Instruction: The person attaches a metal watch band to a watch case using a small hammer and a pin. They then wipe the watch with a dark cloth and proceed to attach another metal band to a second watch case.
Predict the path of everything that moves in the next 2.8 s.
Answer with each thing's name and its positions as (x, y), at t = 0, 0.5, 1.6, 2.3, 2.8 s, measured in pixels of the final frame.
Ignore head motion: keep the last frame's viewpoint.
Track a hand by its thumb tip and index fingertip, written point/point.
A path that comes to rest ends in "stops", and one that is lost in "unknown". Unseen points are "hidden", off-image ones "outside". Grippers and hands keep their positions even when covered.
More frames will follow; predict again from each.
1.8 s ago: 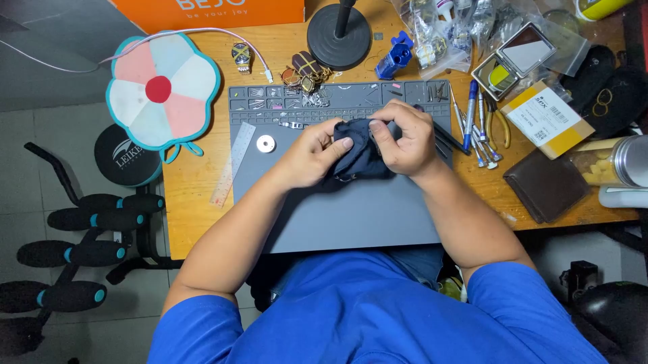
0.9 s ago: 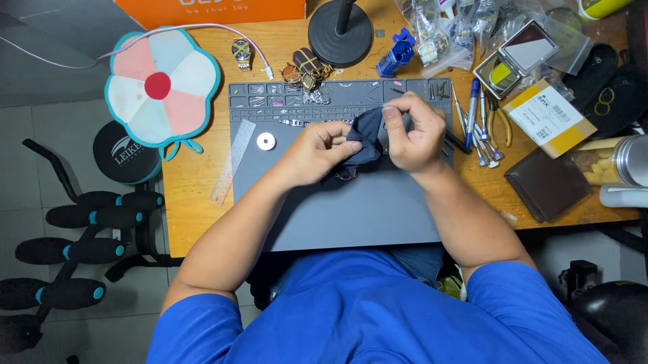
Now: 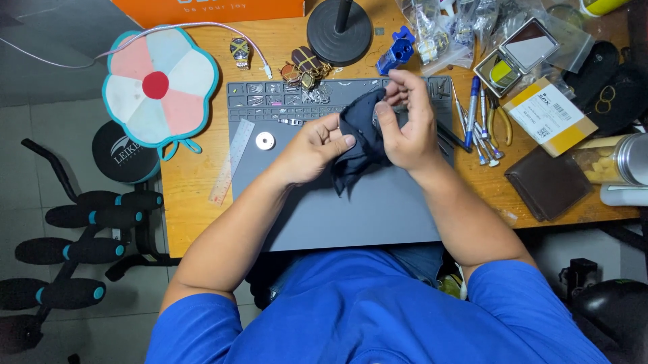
dark navy cloth: (360, 140) (348, 125) (351, 142) (296, 210) (275, 185)
small metal end link: hidden (359, 121) (361, 138) (380, 120) (366, 114)
left hand: (351, 140)/(359, 131) (345, 127)/(345, 126) (346, 141)/(343, 148) (298, 176)/(299, 164) (362, 118)/(360, 117)
right hand: (384, 99)/(392, 75) (367, 124)/(365, 119) (363, 142)/(363, 135) (377, 119)/(380, 114) (370, 114)/(371, 109)

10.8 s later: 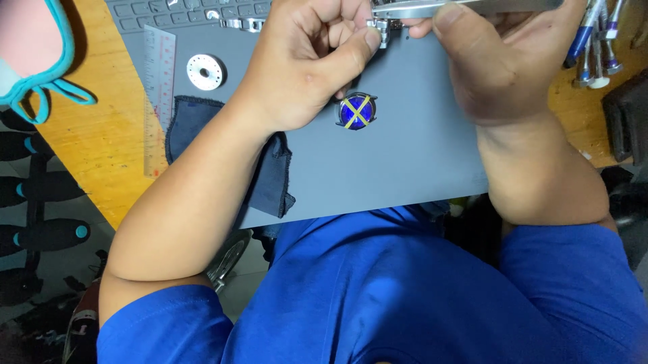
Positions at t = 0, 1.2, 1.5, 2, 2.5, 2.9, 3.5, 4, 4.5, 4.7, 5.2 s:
blue watch case with yellow rubber band: (356, 110) (356, 110) (356, 110) (356, 110) (356, 110) (356, 110) (356, 110) (356, 111) (350, 106) (347, 79) (316, 41)
short metal watch band: (383, 28) (376, 23) (376, 20) (374, 17) (374, 18) (385, 48) (425, 74) (434, 63) (452, 67) (453, 60) (387, 39)
metal tweezers: (461, 7) (425, 34) (418, 38) outside (434, 58) hidden hidden hidden hidden hidden hidden
small metal end link: (377, 28) (373, 41) (372, 35) (369, 30) (371, 34) (377, 48) (419, 74) (424, 62) hidden hidden hidden
left hand: (377, 32)/(358, 48) (373, 42)/(362, 56) (373, 39)/(358, 50) (367, 36)/(359, 46) (373, 34)/(358, 48) (373, 43)/(356, 58) (359, 126)/(355, 125) (364, 156)/(361, 106) (350, 144)/(355, 104) (353, 125)/(364, 82) (332, 71)/(322, 23)
right hand: (434, 2)/outside (398, 21)/(436, 35) (389, 32)/(432, 35) outside (368, 75)/outside (370, 59)/(379, 30) (406, 88)/(425, 58) (414, 76)/(433, 43) (415, 75)/(427, 37) (416, 72)/(427, 34) (397, 25)/(375, 32)

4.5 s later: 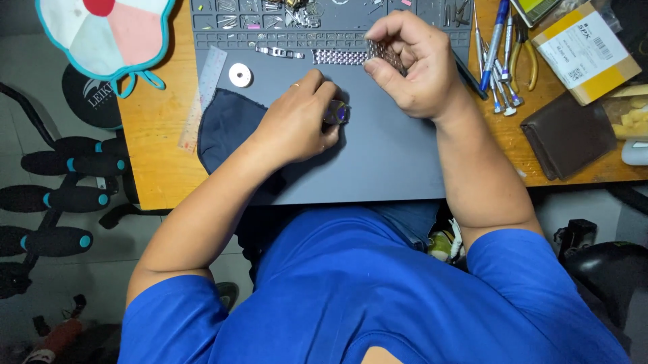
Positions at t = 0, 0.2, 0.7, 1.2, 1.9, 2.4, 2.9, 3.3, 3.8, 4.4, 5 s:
blue watch case with yellow rubber band: (336, 112) (331, 78) (314, 59) (318, 62) (320, 58) (323, 60) (326, 59) stops
short metal watch band: (387, 56) (387, 52) (354, 49) (353, 48) (365, 57) (349, 48) stops
left hand: (333, 129)/(337, 100) (331, 95)/(337, 63) (320, 66)/(315, 36) (314, 58)/(321, 49) (315, 57)/(321, 29) (323, 61)/(319, 29) (317, 58)/(318, 27) (319, 58)/(316, 27) (321, 60)/(317, 23) stops
right hand: (367, 61)/(370, 36) (368, 60)/(371, 36) (358, 39)/(347, 46) (355, 40)/(343, 48) (341, 61)/(350, 43) (341, 53)/(348, 55) (340, 58)/(354, 53) (342, 58)/(353, 52) (342, 58)/(351, 49) (342, 62)/(358, 50) (341, 64)/(358, 54)

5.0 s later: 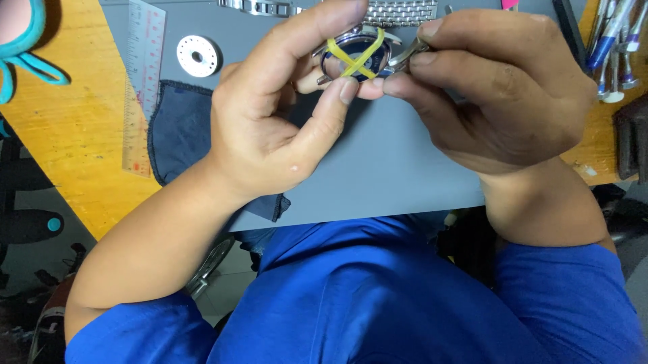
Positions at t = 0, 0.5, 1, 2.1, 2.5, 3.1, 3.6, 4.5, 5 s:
blue watch case with yellow rubber band: (355, 56) (354, 57) (348, 55) (347, 62) (339, 65) (326, 89) (326, 91) (326, 95) (330, 89)
short metal watch band: (409, 54) (410, 53) (396, 50) (389, 58) (371, 77) (378, 90) (374, 93) (368, 99) (392, 115)
small metal end link: (401, 58) (401, 56) (389, 52) (381, 64) (375, 73) (367, 88) (366, 90) (363, 94) (367, 111)
left hand: (352, 81)/(345, 11) (348, 80)/(345, 8) (351, 79)/(345, 19) (354, 82)/(346, 35) (351, 78)/(340, 22) (353, 94)/(350, 70) (355, 94)/(349, 71) (360, 99)/(345, 72) (351, 86)/(348, 56)
right hand: (386, 81)/(423, 66) (394, 79)/(419, 71) (392, 55)/(406, 59) (382, 59)/(392, 66) (367, 74)/(375, 78) (357, 110)/(385, 65) (357, 112)/(378, 83) (358, 119)/(373, 89) (365, 129)/(375, 99)

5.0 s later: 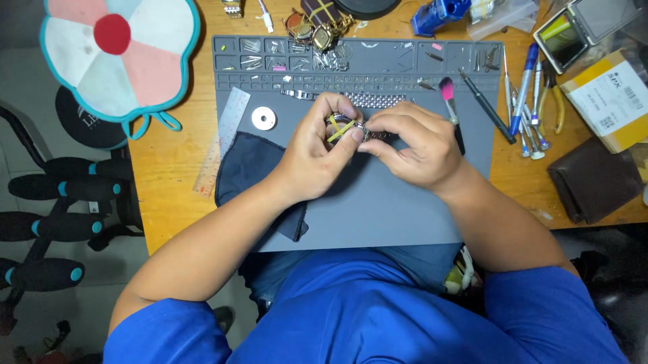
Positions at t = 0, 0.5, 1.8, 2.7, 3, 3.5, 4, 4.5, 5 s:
blue watch case with yellow rubber band: (341, 129) (340, 131) (343, 131) (338, 133) (339, 133) (339, 130) (339, 128) (339, 122) (343, 108)
short metal watch band: (377, 134) (374, 139) (367, 138) (364, 140) (365, 140) (364, 137) (362, 133) (371, 129) (384, 130)
left hand: (354, 127)/(352, 112) (353, 131)/(349, 115) (355, 133)/(351, 119) (360, 137)/(348, 127) (359, 137)/(348, 127) (359, 134)/(350, 122) (356, 130)/(350, 118) (353, 123)/(351, 109) (355, 119)/(353, 92)
right hand: (362, 142)/(367, 127) (361, 143)/(366, 132) (360, 141)/(365, 133) (357, 144)/(370, 134) (361, 144)/(370, 134) (362, 146)/(368, 135) (359, 140)/(368, 130) (356, 130)/(369, 122) (370, 132)/(373, 124)

